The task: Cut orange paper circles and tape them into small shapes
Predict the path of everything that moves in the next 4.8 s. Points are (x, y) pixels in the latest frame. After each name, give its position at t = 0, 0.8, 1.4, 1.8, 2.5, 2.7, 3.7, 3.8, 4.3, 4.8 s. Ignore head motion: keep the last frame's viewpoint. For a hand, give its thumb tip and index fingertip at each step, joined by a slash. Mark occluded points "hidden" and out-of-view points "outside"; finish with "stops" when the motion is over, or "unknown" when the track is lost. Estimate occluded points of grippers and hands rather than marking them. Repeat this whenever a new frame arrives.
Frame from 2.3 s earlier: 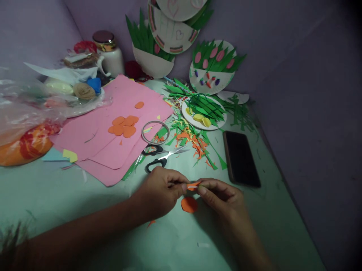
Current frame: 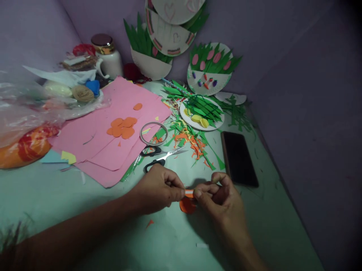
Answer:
folded orange paper piece: (189, 193) (184, 190) (185, 191) (186, 189) (188, 186) (191, 193) (193, 197) (192, 197) (192, 196) (196, 200)
left hand: (187, 195)/(184, 196) (181, 192)/(183, 195) (179, 192)/(182, 199) (179, 192)/(182, 198) (182, 190)/(181, 189) (185, 194)/(182, 194) (188, 199)/(185, 199) (187, 197)/(185, 201) (189, 189)/(187, 195) (178, 200)/(193, 201)
right hand: (195, 187)/(212, 183) (188, 195)/(181, 192) (187, 191)/(181, 192) (191, 189)/(187, 193) (216, 225)/(213, 218) (198, 202)/(195, 185) (196, 196)/(194, 194) (195, 197)/(195, 193) (196, 196)/(197, 198) (199, 196)/(198, 203)

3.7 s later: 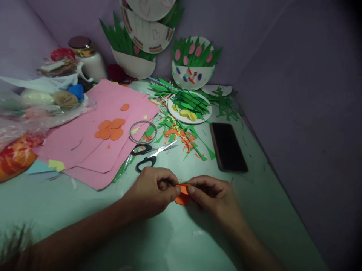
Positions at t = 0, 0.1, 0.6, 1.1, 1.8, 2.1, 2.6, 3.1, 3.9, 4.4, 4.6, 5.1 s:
left hand: (179, 191)/(177, 192) (178, 189)/(177, 193) (179, 181)/(178, 187) (170, 193)/(184, 192) (178, 188)/(180, 193) (180, 195)/(185, 190) (178, 189)/(182, 193) (181, 185)/(180, 184) (178, 189)/(180, 190) (172, 191)/(179, 181) (167, 190)/(178, 177) (178, 195)/(183, 192)
right hand: (186, 187)/(185, 186) (186, 188)/(186, 184) (186, 187)/(188, 189) (189, 187)/(190, 194) (190, 181)/(188, 186) (191, 185)/(191, 189) (191, 188)/(190, 188) (193, 185)/(193, 190) (194, 192)/(194, 192) (184, 188)/(186, 188) (186, 186)/(188, 185) (187, 186)/(189, 187)

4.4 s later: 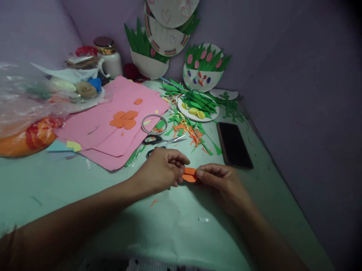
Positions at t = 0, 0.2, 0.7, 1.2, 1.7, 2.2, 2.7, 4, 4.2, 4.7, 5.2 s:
flat orange paper oval: (189, 178) (189, 178) (193, 177) (193, 178) (194, 178) (192, 174) (194, 175) (193, 173) (192, 175) (194, 172) (190, 171)
left hand: (182, 175)/(189, 167) (177, 174)/(188, 163) (188, 179)/(192, 178) (187, 181)/(193, 178) (193, 176)/(192, 180) (189, 169)/(189, 175) (193, 171)/(190, 178) (190, 165)/(187, 176) (191, 165)/(189, 175) (191, 164)/(189, 174) (189, 165)/(188, 171)
right hand: (194, 172)/(196, 174) (197, 171)/(197, 172) (197, 171)/(198, 173) (197, 172)/(197, 174) (197, 173)/(197, 176) (199, 175)/(205, 155) (202, 170)/(203, 158) (199, 172)/(208, 160) (196, 174)/(206, 161) (199, 171)/(211, 166) (199, 173)/(207, 166)

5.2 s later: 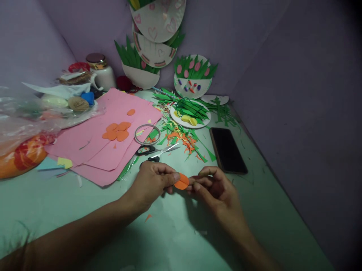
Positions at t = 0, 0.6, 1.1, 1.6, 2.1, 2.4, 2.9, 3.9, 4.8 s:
folded orange paper piece: (184, 179) (184, 177) (185, 177) (184, 177) (183, 179) (184, 176) (190, 173) (196, 151) (199, 153)
flat orange paper oval: (182, 183) (183, 182) (185, 178) (185, 179) (183, 180) (184, 177) (189, 175) (196, 152) (199, 154)
black-handled scissors: (157, 151) (157, 151) (157, 151) (157, 151) (157, 151) (157, 151) (157, 151) (163, 158) (175, 168)
left hand: (182, 176)/(181, 182) (181, 175)/(183, 183) (183, 184)/(184, 187) (183, 186)/(185, 188) (184, 180)/(183, 186) (182, 177)/(182, 184) (179, 172)/(181, 175) (164, 162)/(167, 153) (164, 179)/(178, 166)
right hand: (191, 184)/(199, 177) (188, 184)/(189, 179) (193, 184)/(191, 175) (191, 183)/(183, 179) (193, 185)/(184, 181) (191, 177)/(193, 172) (188, 175)/(186, 177) (192, 149)/(192, 156) (194, 153)/(194, 156)

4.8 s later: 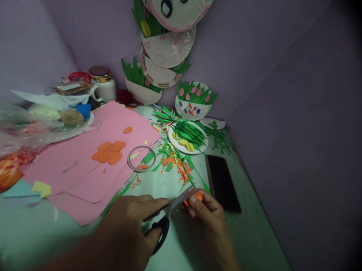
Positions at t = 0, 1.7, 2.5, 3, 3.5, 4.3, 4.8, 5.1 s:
folded orange paper piece: (196, 196) (192, 202) (190, 204) (189, 204) (187, 205) (179, 198) (171, 210) (171, 212)
flat orange paper oval: (195, 198) (191, 203) (189, 205) (188, 205) (186, 206) (178, 200) (170, 212) (170, 215)
black-handled scissors: (169, 209) (164, 209) (165, 211) (163, 211) (157, 199) (150, 186) stops
left hand: (155, 224)/(172, 207) (150, 222)/(165, 217) (151, 227)/(166, 225) (145, 225)/(159, 230) unknown
right hand: (190, 196)/(190, 198) (186, 200)/(185, 207) (183, 203)/(182, 211) (181, 204)/(181, 213) (179, 208)/(180, 215) (189, 192)/(179, 188) (171, 224)/(167, 198) (168, 225)/(162, 203)

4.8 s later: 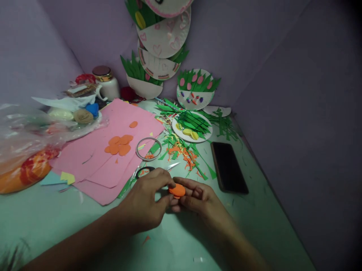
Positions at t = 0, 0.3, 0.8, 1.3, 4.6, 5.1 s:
folded orange paper piece: (178, 190) (178, 191) (175, 188) (220, 156) hidden hidden
flat orange paper oval: (177, 191) (177, 194) (175, 190) (219, 158) hidden hidden
small orange paper circle: (134, 124) (134, 124) (134, 124) (134, 124) (143, 140) (183, 172)
left hand: (171, 194)/(177, 191) (169, 192)/(174, 194) (170, 189)/(173, 192) (168, 192)/(175, 195) (148, 139)/(147, 140) (140, 192)/(158, 175)
right hand: (177, 199)/(173, 180) (175, 200)/(169, 184) (174, 193)/(179, 193) (219, 157)/(218, 158) (168, 178)/(168, 173) (182, 174)/(187, 170)

